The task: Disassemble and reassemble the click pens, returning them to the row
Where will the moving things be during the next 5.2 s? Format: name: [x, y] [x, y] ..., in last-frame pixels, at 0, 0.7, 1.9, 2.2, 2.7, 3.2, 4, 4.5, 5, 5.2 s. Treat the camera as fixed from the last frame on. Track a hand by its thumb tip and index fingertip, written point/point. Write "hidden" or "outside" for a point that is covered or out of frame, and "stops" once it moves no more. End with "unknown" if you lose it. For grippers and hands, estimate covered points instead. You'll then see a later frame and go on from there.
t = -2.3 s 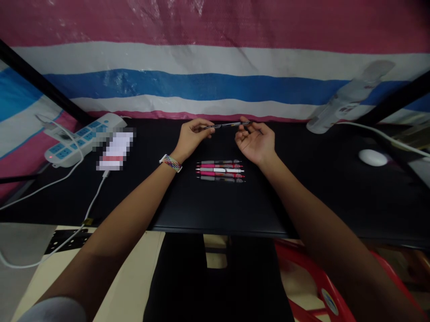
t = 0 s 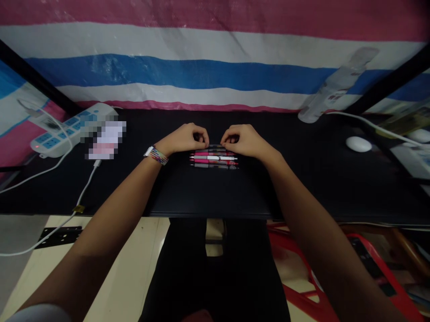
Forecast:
black and grey click pen: [214, 166] [214, 166] [214, 166] [214, 166] [214, 166] [213, 167] [218, 126] [216, 122] stops
left hand: [207, 147]/[208, 148] [208, 141]/[209, 145] [210, 137]/[213, 139] [198, 130]/[202, 134] [200, 134]/[205, 140] [197, 131]/[203, 139] [216, 125]/[214, 127] [207, 122]/[206, 125] [211, 117]/[205, 122] [208, 112]/[204, 124]
right hand: [225, 146]/[221, 147] [226, 146]/[221, 148] [230, 138]/[225, 137] [235, 134]/[230, 129] [227, 140]/[222, 137] [217, 168]/[211, 173] [224, 128]/[223, 130] [226, 122]/[228, 121] stops

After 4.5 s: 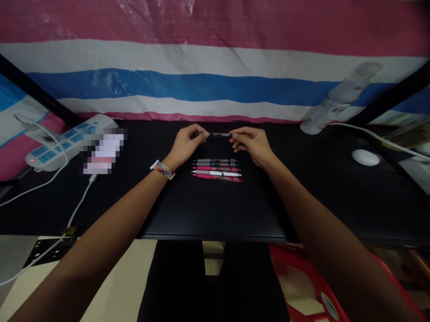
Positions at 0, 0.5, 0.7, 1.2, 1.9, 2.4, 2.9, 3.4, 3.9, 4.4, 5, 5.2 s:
left hand: [208, 134]/[206, 137] [212, 130]/[206, 134] [209, 124]/[204, 136] [209, 127]/[205, 131] [207, 128]/[202, 135] [200, 132]/[201, 126] [199, 126]/[198, 130] [199, 127]/[199, 131] [200, 131]/[200, 128] [200, 130]/[201, 127] [201, 133]/[202, 127] [202, 133]/[203, 128]
right hand: [228, 135]/[229, 133] [228, 136]/[229, 132] [229, 134]/[230, 131] [229, 130]/[231, 130] [233, 130]/[234, 128] [240, 128]/[240, 125] [244, 127]/[242, 126] [244, 127]/[243, 125] [243, 130]/[243, 125] [241, 128]/[241, 128] stops

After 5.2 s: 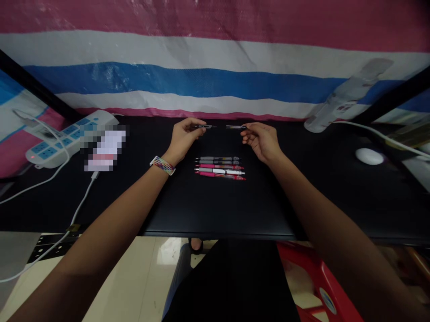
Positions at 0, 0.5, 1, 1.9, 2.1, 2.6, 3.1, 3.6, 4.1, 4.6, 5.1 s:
left hand: [205, 130]/[205, 125] [210, 124]/[208, 135] [214, 134]/[213, 131] [214, 129]/[212, 132] [214, 136]/[213, 132] [213, 132]/[209, 126] [214, 136]/[210, 132] [214, 133]/[212, 128] stops
right hand: [244, 125]/[243, 127] [237, 131]/[238, 127] [241, 131]/[240, 132] [242, 131]/[241, 131] [242, 130]/[241, 130] [237, 127]/[238, 128] [237, 126]/[237, 130] [237, 126]/[236, 128] [243, 126]/[237, 119] stops

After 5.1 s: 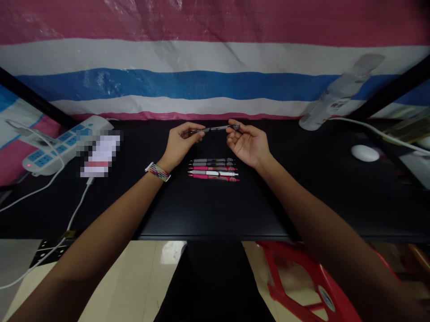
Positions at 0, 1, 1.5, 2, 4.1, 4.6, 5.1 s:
black and grey click pen: [214, 129] [213, 129] [213, 128] [213, 134] [214, 157] stops
pink click pen: [214, 178] [214, 178] [214, 178] [214, 178] [215, 183] [220, 169] [220, 135]
left hand: [208, 133]/[204, 128] [207, 132]/[203, 129] [207, 131]/[202, 128] [206, 137]/[204, 133] [209, 182]/[209, 183] [209, 171]/[210, 171] [218, 137]/[216, 135]
right hand: [238, 125]/[230, 119] [236, 124]/[229, 120] [235, 125]/[230, 119] [224, 132]/[222, 133] unknown

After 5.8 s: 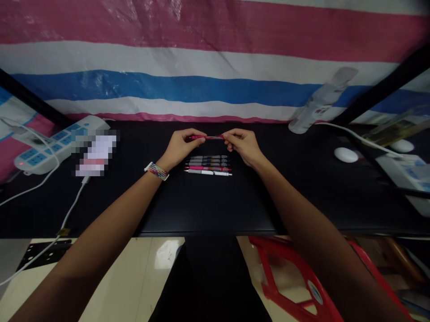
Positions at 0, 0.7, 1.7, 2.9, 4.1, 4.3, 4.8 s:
pink click pen: [210, 137] [211, 139] [211, 133] [211, 132] stops
left hand: [207, 140]/[207, 138] [205, 139]/[207, 139] [202, 132]/[198, 131] [197, 128]/[195, 138] [192, 123]/[187, 132] [190, 125]/[188, 130] [190, 128]/[191, 128]
right hand: [219, 134]/[223, 138] [219, 139]/[221, 138] [224, 134]/[228, 130] [226, 133]/[229, 130] [235, 131]/[237, 127] stops

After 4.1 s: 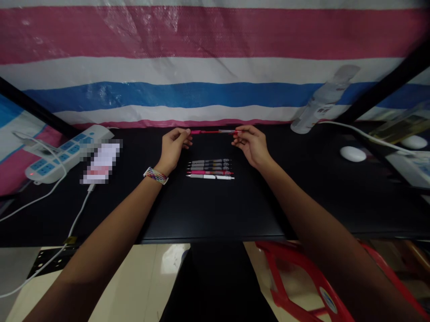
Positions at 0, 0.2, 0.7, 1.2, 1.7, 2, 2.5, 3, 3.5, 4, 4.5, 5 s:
pink click pen: [212, 131] [212, 131] [212, 132] [212, 138] [213, 139] [212, 138] [212, 141] [211, 139] [212, 140] [213, 140] [213, 141] [213, 134]
left hand: [192, 127]/[188, 136] [191, 129]/[189, 135] [191, 133]/[192, 132] [202, 138]/[201, 140] [200, 136]/[201, 134] [198, 133]/[202, 135] [203, 140]/[200, 131] [200, 136]/[199, 131] [202, 137]/[201, 131] [204, 139]/[206, 139] [206, 144]/[206, 140] [204, 140]/[203, 133]
right hand: [236, 133]/[237, 129] [236, 134]/[237, 130] [237, 133]/[238, 130] [228, 139]/[229, 134] [228, 138]/[229, 135] [228, 138]/[229, 135] [227, 138]/[228, 135] [226, 139]/[228, 136] [229, 141]/[228, 138] [226, 139]/[227, 137] [228, 142]/[227, 139] [235, 128]/[220, 127]

